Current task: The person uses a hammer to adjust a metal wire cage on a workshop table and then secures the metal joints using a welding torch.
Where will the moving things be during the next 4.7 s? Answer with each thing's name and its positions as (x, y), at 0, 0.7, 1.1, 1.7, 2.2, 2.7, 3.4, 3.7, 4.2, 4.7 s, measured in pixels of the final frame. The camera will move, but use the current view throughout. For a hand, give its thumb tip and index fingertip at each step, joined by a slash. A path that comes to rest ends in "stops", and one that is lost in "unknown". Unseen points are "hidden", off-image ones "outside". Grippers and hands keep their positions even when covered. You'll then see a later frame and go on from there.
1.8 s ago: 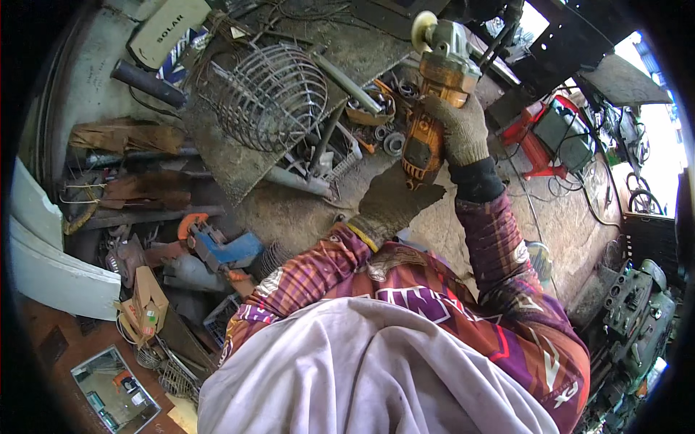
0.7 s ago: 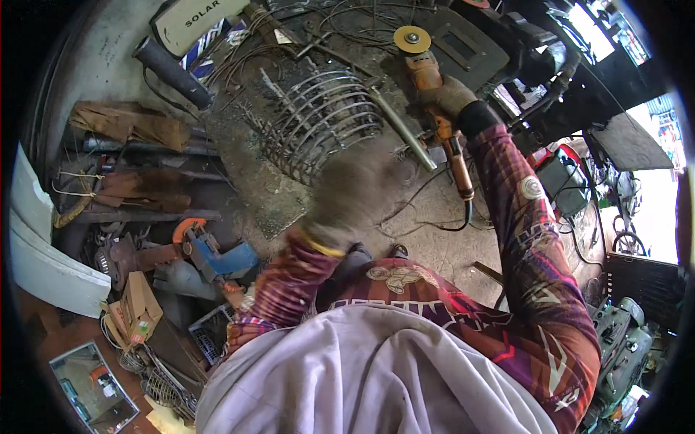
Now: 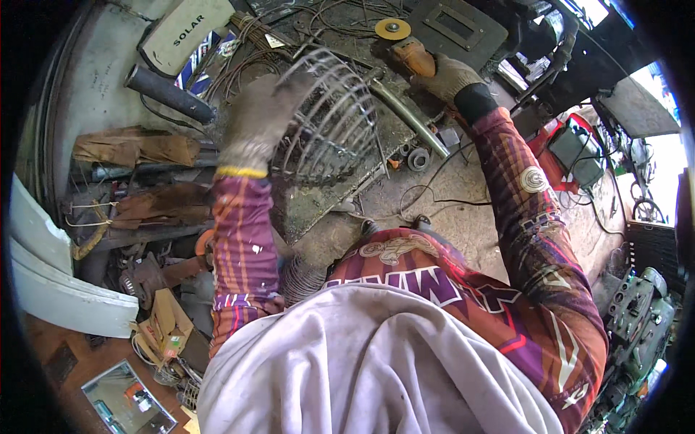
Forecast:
orange angle grinder: (426, 69) (442, 88) stops
curved metal wire cage: (324, 119) (322, 147) (340, 155) (354, 207) (294, 177) (297, 176) (299, 174) (304, 178) (308, 181) (304, 166)
steel hammer with metal handle: (400, 109) (400, 109) (400, 109) (400, 109) (386, 92) (390, 90) (400, 91) (372, 152) (429, 148) (361, 146)
left hand: (313, 84)/(286, 102) (262, 186)/(290, 152) (286, 203)/(296, 178) (289, 183)/(282, 167) (238, 163)/(229, 149) (257, 167)/(246, 163) (268, 166)/(254, 166) (279, 178)/(259, 183) (284, 178)/(270, 184) (275, 172)/(263, 182)
right hand: (415, 78)/(432, 57) (461, 143)/(392, 129) (474, 132)/(434, 156) (394, 105)/(378, 148) (396, 105)/(413, 90) (399, 105)/(408, 100) (396, 119)/(397, 114) (375, 197)/(376, 161) (383, 201)/(389, 149) (370, 187)/(374, 153)

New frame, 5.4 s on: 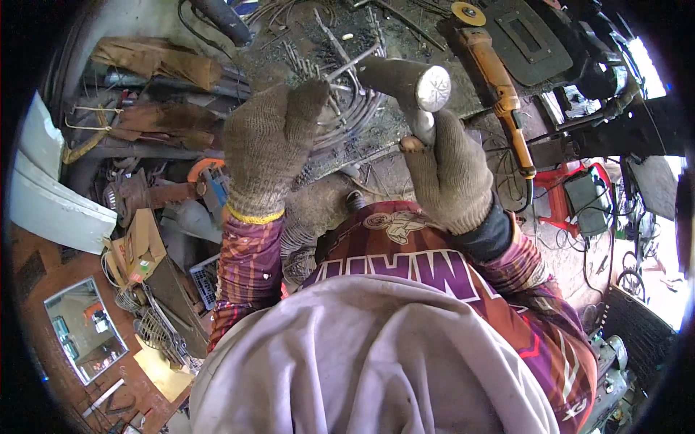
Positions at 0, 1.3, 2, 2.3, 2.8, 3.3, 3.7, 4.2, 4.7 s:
curved metal wire cage: (343, 102) (330, 109) (338, 102) (336, 106) (346, 112) (346, 111) (343, 113) (350, 95) (349, 102)
steel hammer with metal handle: (415, 98) (407, 109) (397, 119) (390, 117) (403, 116) (419, 117) (394, 120) (447, 115) (395, 113)
left hand: (327, 91)/(293, 112) (289, 102)/(283, 106) (311, 73)/(302, 98) (313, 90)/(296, 96) (325, 98)/(300, 111) (321, 90)/(296, 116) (320, 94)/(293, 111) (328, 93)/(305, 111) (338, 87)/(308, 107)
right hand: (409, 143)/(423, 103) (403, 149)/(412, 120) (395, 159)/(406, 123) (389, 154)/(401, 114) (399, 161)/(411, 120) (409, 160)/(421, 124) (392, 157)/(404, 120) (422, 157)/(441, 127) (400, 147)/(409, 114)

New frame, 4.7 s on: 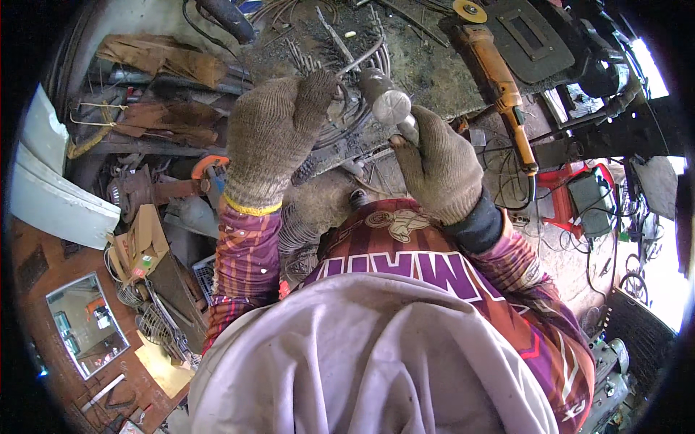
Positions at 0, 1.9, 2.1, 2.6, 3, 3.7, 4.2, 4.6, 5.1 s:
curved metal wire cage: (347, 98) (358, 90) (358, 94) (365, 90) (363, 93) (357, 93) (351, 78) (366, 107) (380, 108)
steel hammer with metal handle: (393, 109) (396, 109) (391, 104) (425, 104) (420, 95) (422, 105) (403, 101) (427, 106) (463, 103)
left hand: (336, 82)/(308, 103) (351, 72)/(316, 97) (356, 79)/(320, 99) (357, 75)/(321, 102) (359, 77)/(323, 99) (343, 81)/(316, 104) (343, 82)/(311, 104) (356, 86)/(326, 106) (358, 86)/(325, 103)
right hand: (399, 142)/(408, 110) (414, 141)/(422, 103) (413, 138)/(422, 101) (430, 141)/(439, 112) (425, 136)/(434, 104) (414, 140)/(423, 117) (412, 140)/(425, 118) (421, 143)/(432, 123) (444, 160)/(459, 118)

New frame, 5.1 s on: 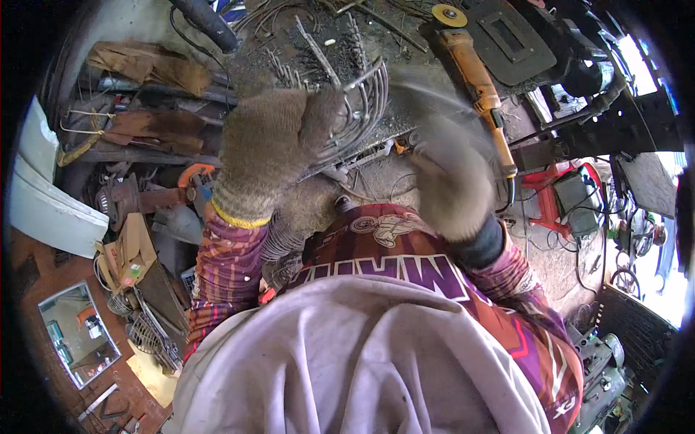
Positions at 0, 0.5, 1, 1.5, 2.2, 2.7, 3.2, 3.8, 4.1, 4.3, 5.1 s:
curved metal wire cage: (352, 114) (352, 109) (364, 97) (365, 101) (367, 108) (356, 104) (357, 114) (343, 114) (343, 109) (345, 109) (330, 106)
steel hammer with metal handle: (434, 106) (406, 124) (467, 122) (510, 122) (429, 116) (466, 122) (441, 128) (418, 126) (414, 128) (401, 128) (418, 129)
left hand: (329, 93)/(300, 111) (335, 92)/(300, 113) (351, 89)/(316, 104) (344, 98)/(303, 111) (349, 104)/(308, 109) (334, 100)/(299, 112) (305, 108)/(285, 118) (287, 92)/(280, 106) (294, 102)/(282, 103) (317, 108)/(296, 110) (274, 96)/(268, 104)
right hand: (416, 163)/(431, 121) (396, 161)/(411, 126) (436, 154)/(449, 130) (451, 172)/(464, 130) (416, 157)/(430, 133) (439, 148)/(452, 120) (426, 164)/(431, 140) (410, 165)/(416, 147) (404, 166)/(411, 141) (397, 167)/(409, 135) (412, 165)/(417, 144)

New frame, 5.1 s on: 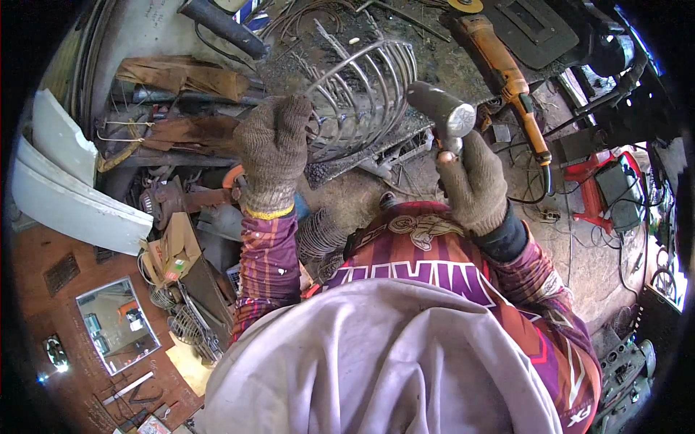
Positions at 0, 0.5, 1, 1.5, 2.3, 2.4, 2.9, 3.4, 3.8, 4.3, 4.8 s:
curved metal wire cage: (356, 103) (380, 104) (380, 106) (391, 107) (382, 104) (383, 103) (376, 102) (357, 92) (374, 111) (380, 118) (405, 131)
steel hammer with metal handle: (444, 119) (525, 116) (463, 114) (590, 180) (582, 145) (593, 184) (438, 114) (474, 118) (471, 119) (519, 105) (504, 106)
left hand: (301, 97)/(298, 105) (341, 97)/(329, 98) (338, 96)/(326, 101) (346, 96)/(334, 99) (343, 95)/(323, 105) (346, 94)/(325, 105) (334, 97)/(323, 102) (319, 99)/(312, 100) (300, 100)/(300, 104) (274, 110)/(284, 118) (330, 133)/(319, 131)
right hand: (441, 155)/(445, 135) (474, 168)/(477, 130) (447, 153)/(458, 131) (489, 166)/(485, 130) (499, 185)/(498, 132) (476, 185)/(490, 120) (435, 159)/(447, 140) (454, 148)/(468, 124) (458, 158)/(464, 147) (506, 109)/(498, 102) (499, 110)/(484, 101)

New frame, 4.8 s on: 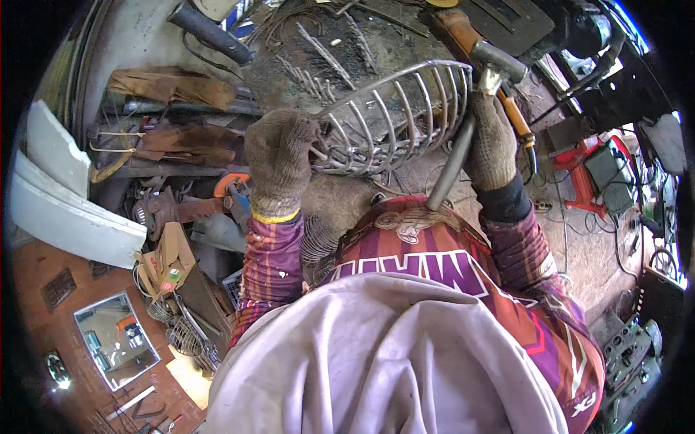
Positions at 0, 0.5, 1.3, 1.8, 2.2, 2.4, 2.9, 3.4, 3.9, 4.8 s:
curved metal wire cage: (389, 119) (408, 121) (405, 119) (354, 86) (308, 75) (310, 76) (332, 85) (335, 89) (316, 69) (327, 77)
steel hammer with metal handle: (485, 91) (499, 97) (490, 89) (445, 43) (395, 49) (389, 51) (353, 81) stops
left hand: (315, 122)/(305, 123) (357, 127)/(347, 116) (379, 136)/(363, 112) (311, 126)/(299, 112) (287, 120)/(278, 109) (283, 118)/(281, 112) (245, 99)/(275, 84) (241, 87)/(288, 72) (242, 87)/(280, 62) (254, 93)/(267, 78)
right hand: (480, 95)/(466, 89) (491, 92)/(472, 93) (495, 87)/(473, 86) (450, 56)/(446, 57) (424, 60)/(432, 49) (428, 64)/(434, 53) (404, 54)/(406, 46) (384, 35)/(376, 22) (441, 58)/(455, 39) (416, 63)/(391, 57)

